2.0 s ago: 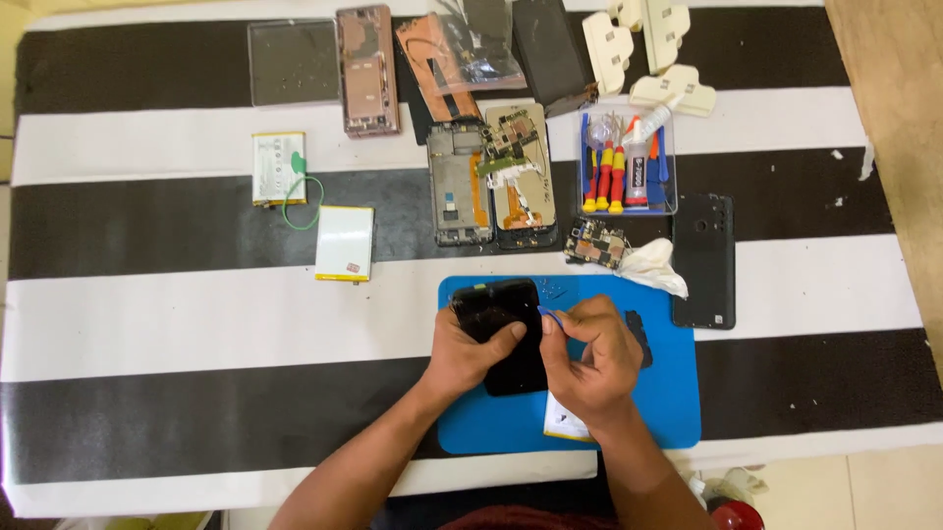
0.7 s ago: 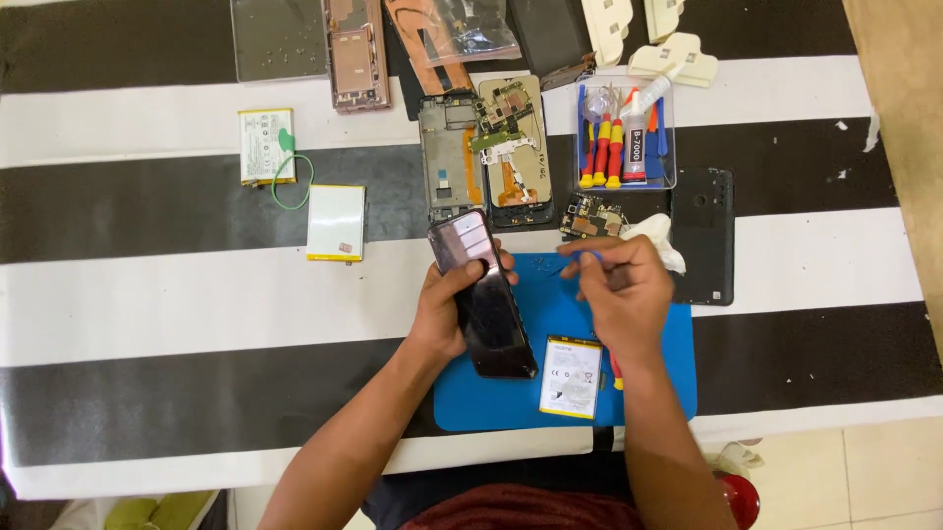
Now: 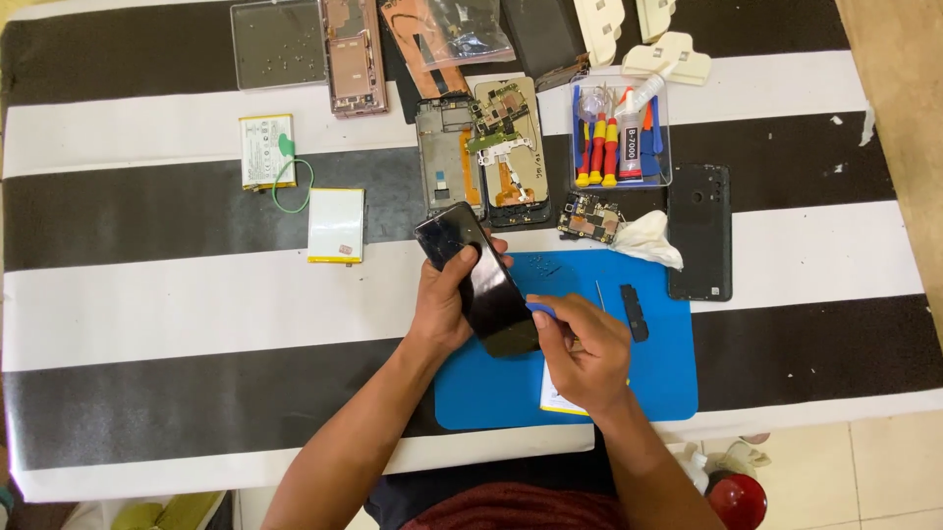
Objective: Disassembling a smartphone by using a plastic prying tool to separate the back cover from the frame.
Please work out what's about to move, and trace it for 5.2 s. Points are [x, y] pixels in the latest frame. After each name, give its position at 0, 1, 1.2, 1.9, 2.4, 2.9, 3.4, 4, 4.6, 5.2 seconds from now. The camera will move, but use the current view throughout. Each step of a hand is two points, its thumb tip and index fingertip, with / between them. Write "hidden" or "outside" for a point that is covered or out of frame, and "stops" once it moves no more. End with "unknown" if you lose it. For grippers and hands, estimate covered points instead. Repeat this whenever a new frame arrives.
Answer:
black smartphone: [479, 281] [467, 275] [466, 276] [468, 280] [469, 281] [475, 284] [482, 285] [490, 288] [492, 289] [497, 293]
blue plastic pry pick: [541, 309] [537, 313] [534, 312] [529, 301] [526, 297] [526, 287] [527, 281] [531, 272] [530, 267] [526, 261]
left hand: [475, 248]/[490, 233] [461, 250]/[469, 235] [463, 253]/[470, 240] [469, 259]/[475, 242] [473, 259]/[477, 244] [485, 264]/[489, 247] [494, 265]/[496, 247] [506, 267]/[509, 245] [507, 266]/[508, 250] [511, 274]/[508, 265]
right hand: [540, 311]/[526, 305] [540, 314]/[525, 306] [537, 314]/[522, 303] [531, 305]/[519, 295] [527, 299]/[515, 287] [526, 291]/[517, 271] [528, 281]/[517, 260] [533, 270]/[521, 252] [529, 265]/[517, 247] [524, 260]/[511, 243]

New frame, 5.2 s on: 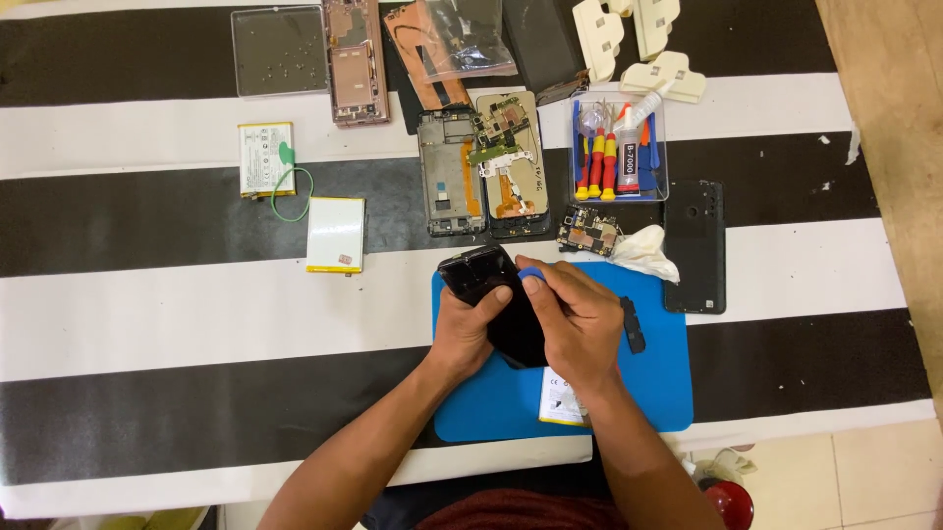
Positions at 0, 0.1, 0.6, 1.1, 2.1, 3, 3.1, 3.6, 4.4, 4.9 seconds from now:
blue plastic pry pick: [530, 275] [528, 274] [517, 292] [527, 284] [520, 302] [527, 292] [527, 292] [544, 290] [533, 262] [537, 257]
left hand: [513, 286]/[510, 277] [511, 287]/[508, 276] [509, 285]/[507, 271] [513, 288]/[509, 278] [502, 298]/[502, 278] [515, 293]/[513, 280] [515, 293]/[510, 279] [518, 294]/[519, 274] [523, 297]/[521, 295] [523, 301]/[516, 308]
right hand: [529, 274]/[516, 257] [526, 272]/[516, 256] [524, 291]/[512, 272] [527, 282]/[513, 265] [526, 302]/[511, 286] [528, 288]/[512, 271] [532, 288]/[514, 270] [547, 289]/[540, 278] [553, 255]/[533, 245] [552, 249]/[532, 243]

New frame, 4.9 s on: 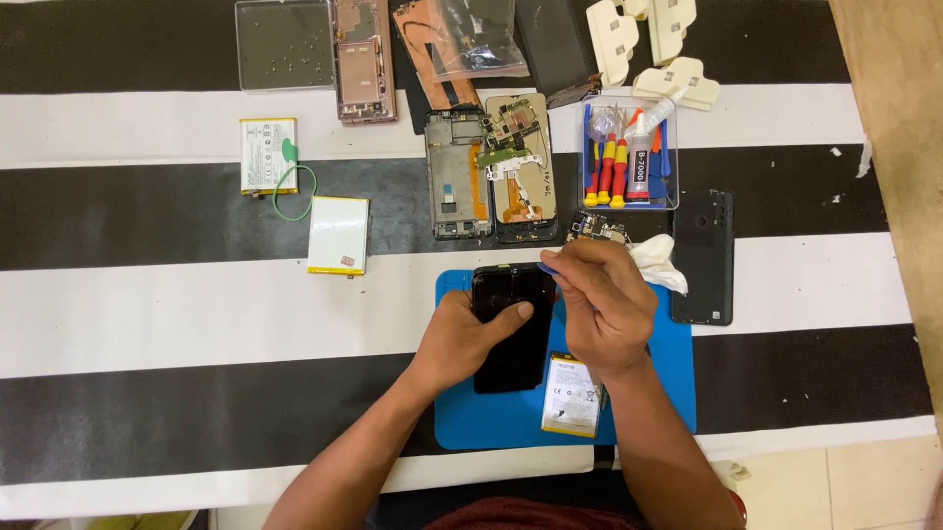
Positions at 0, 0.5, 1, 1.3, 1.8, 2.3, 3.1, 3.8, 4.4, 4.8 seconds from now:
blue plastic pry pick: [548, 268] [545, 272] [541, 285] [544, 285] [552, 298] [539, 299] [545, 287] [553, 295] [550, 308] [539, 304]
left hand: [529, 309]/[521, 316] [522, 304]/[508, 328] [522, 312]/[492, 345] [527, 307]/[491, 352] [527, 313]/[492, 354] [525, 312]/[492, 360] [524, 314]/[487, 358] [531, 316]/[489, 356] [532, 316]/[497, 354] [520, 315]/[486, 359]
right hand: [564, 260]/[544, 253] [564, 259]/[544, 254] [569, 267]/[537, 270] [571, 270]/[543, 269] [573, 283]/[550, 284] [568, 283]/[534, 281] [571, 270]/[542, 274] [572, 274]/[546, 279] [570, 294]/[551, 298] [557, 296]/[538, 297]

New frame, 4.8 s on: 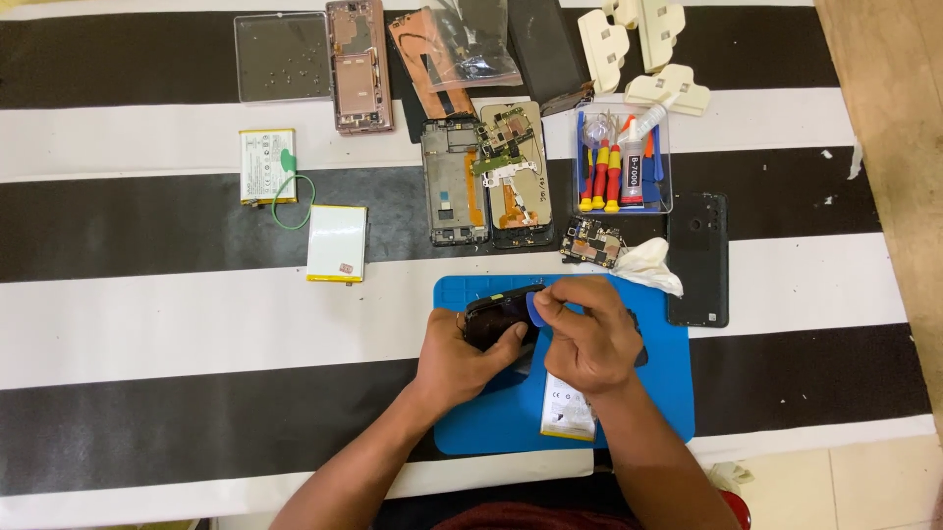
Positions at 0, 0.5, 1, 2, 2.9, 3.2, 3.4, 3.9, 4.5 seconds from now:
black smartphone: [501, 331] [505, 338] [505, 338] [505, 343] [506, 351] stops
blue plastic pry pick: [535, 308] [531, 304] [529, 304] [525, 306] [527, 291] [534, 288] [534, 288] [526, 291] [534, 289]
right hand: [553, 300]/[534, 301] [552, 292]/[531, 295] [550, 290]/[527, 296] [545, 287]/[517, 297] [538, 272]/[518, 287] [544, 268]/[526, 287] [543, 267]/[526, 288] [549, 277]/[523, 292] [544, 266]/[535, 289]

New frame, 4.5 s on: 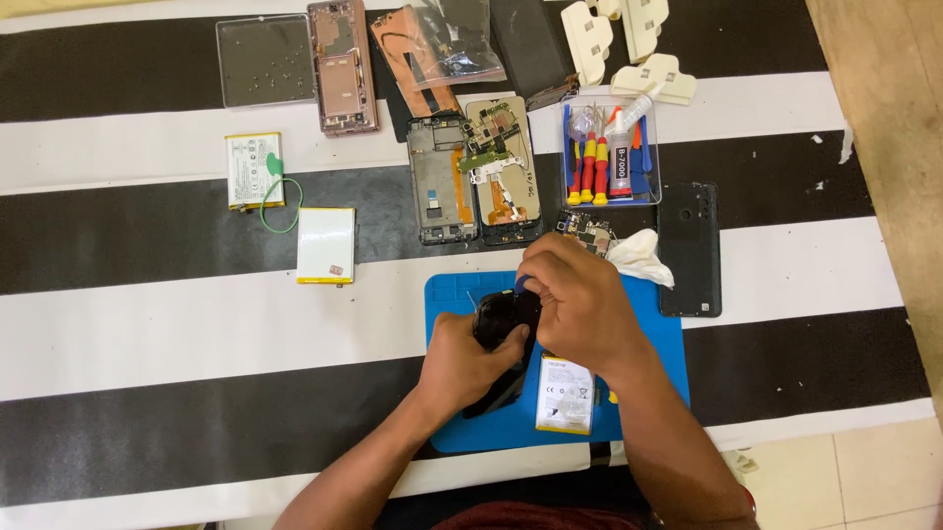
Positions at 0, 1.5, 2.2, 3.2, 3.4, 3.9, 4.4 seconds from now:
black smartphone: [502, 347] [485, 291] [482, 307] [483, 295] [473, 298] [477, 316] [481, 328]
blue plastic pry pick: [522, 283] [541, 300] [534, 335] [519, 336] [507, 348] [499, 342] [509, 327]
left hand: [515, 325]/[483, 361] [474, 256]/[491, 231] [447, 269]/[505, 256] [471, 272]/[469, 233] [466, 277]/[470, 233] [462, 310]/[488, 233] [468, 319]/[506, 258]
right hand: [530, 260]/[523, 283] [543, 306]/[541, 294] [531, 340]/[529, 330] [526, 343]/[533, 347] [509, 358]/[511, 349] [503, 356]/[507, 346] [518, 329]/[514, 322]

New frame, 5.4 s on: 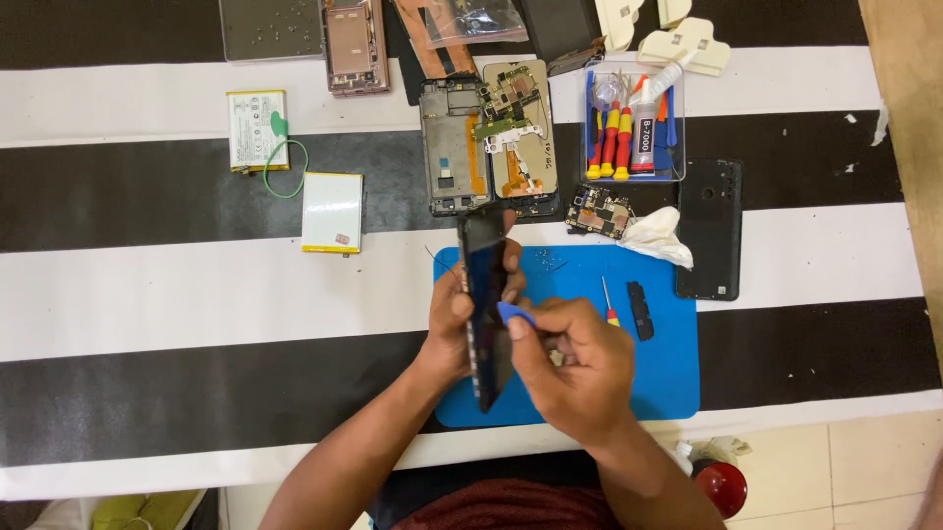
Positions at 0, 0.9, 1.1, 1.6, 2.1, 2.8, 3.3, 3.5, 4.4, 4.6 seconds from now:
black smartphone: [486, 303] [489, 307] [492, 311] [496, 334] [495, 321] stops
blue plastic pry pick: [514, 314] [496, 326] [502, 329] [563, 275] [563, 275] [564, 276] [558, 283] [555, 281] [561, 273] [563, 272]
left hand: [466, 300]/[510, 214] [472, 317]/[515, 224] [478, 321]/[516, 225] [430, 341]/[555, 291] [448, 315]/[554, 278] [457, 337]/[550, 276] [466, 358]/[552, 312] [474, 364]/[551, 317] [473, 358]/[553, 301] [475, 358]/[554, 299]
right hand: [512, 326]/[526, 338] [498, 336]/[512, 350] [503, 338]/[517, 352] [580, 263]/[559, 251] [594, 234]/[560, 228] [587, 246]/[558, 254] [579, 262]/[558, 275] [579, 259]/[556, 275] [576, 250]/[554, 264] [577, 252]/[556, 264]

